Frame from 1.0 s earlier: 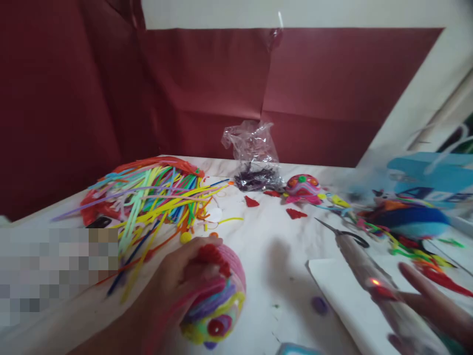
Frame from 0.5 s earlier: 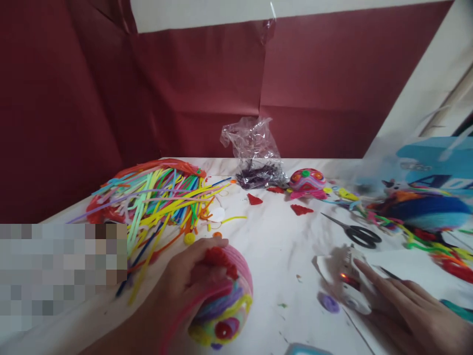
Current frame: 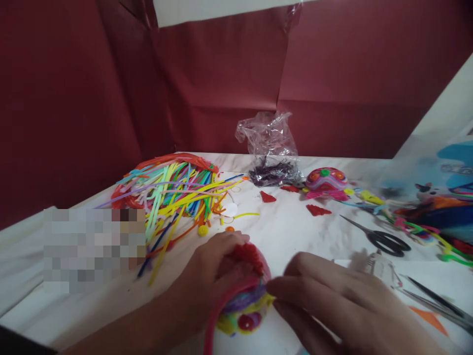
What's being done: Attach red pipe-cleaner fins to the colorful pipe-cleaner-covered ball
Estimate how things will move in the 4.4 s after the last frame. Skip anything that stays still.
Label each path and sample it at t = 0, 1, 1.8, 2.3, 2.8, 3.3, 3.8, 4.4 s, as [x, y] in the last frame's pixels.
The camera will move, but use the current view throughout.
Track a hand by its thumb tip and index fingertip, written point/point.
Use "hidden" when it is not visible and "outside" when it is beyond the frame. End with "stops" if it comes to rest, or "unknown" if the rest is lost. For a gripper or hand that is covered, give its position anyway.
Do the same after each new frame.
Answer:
pink pipe cleaner: [217, 308] [150, 312] [212, 317] [255, 309] [251, 310] [258, 303] [263, 304] [309, 281]
left hand: [255, 267]/[257, 256] [252, 286]/[254, 277] [248, 256]/[257, 248] [242, 265]/[253, 246] [246, 265]/[254, 244] [248, 270]/[263, 271] [244, 273]/[261, 273] [245, 268]/[260, 267]

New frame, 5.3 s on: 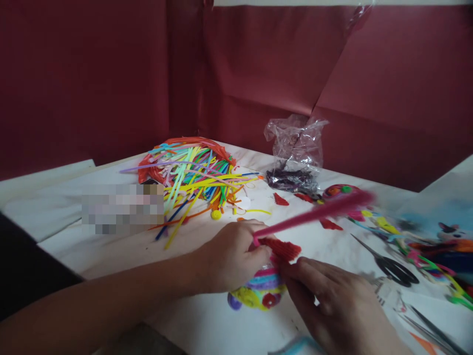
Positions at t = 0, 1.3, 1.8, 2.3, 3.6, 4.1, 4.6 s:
colorful pipe-cleaner ball with red fin: [260, 278] [258, 275] [264, 280] [265, 279] [270, 276] stops
pink pipe cleaner: [310, 215] [275, 210] [236, 223] [262, 218] [234, 245] [229, 242] [247, 222]
left hand: [268, 250]/[284, 255] [257, 252]/[279, 245] [275, 255]/[286, 249] [267, 252]/[288, 254] [270, 245]/[279, 244] [270, 247]/[283, 249] [273, 248]/[291, 250]
right hand: [292, 274]/[289, 289] [293, 287]/[279, 273] [301, 288]/[290, 278] unknown

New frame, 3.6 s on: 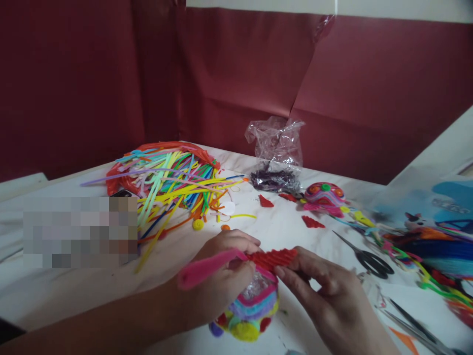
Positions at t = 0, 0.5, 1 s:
pink pipe cleaner: [211, 266] [206, 262] [225, 238]
left hand: [250, 262]/[260, 259] [251, 264]/[265, 265] [253, 266]/[272, 266]
right hand: [278, 265]/[285, 288] [274, 272]/[280, 286] [269, 273]/[278, 279]

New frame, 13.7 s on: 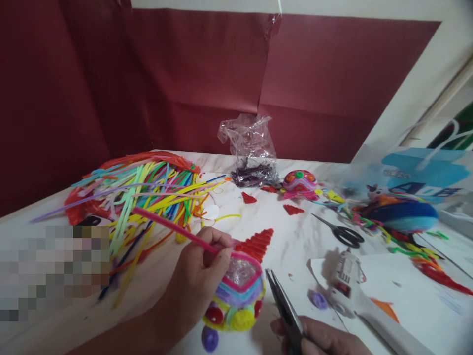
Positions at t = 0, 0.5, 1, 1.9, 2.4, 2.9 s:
colorful pipe-cleaner ball with red fin: [238, 288] [238, 298] [239, 306] [232, 300] [229, 307] [237, 315]
teal-handled pliers: hidden hidden hidden [274, 325] [280, 302] [280, 302]
pink pipe cleaner: [177, 230] [184, 231] [188, 231] [190, 222] [191, 226] [213, 223]
left hand: [228, 248]/[230, 251] [235, 251]/[235, 253] [240, 258]/[240, 256] [240, 256]/[240, 251] [241, 261]/[241, 254] [252, 280]/[259, 258]

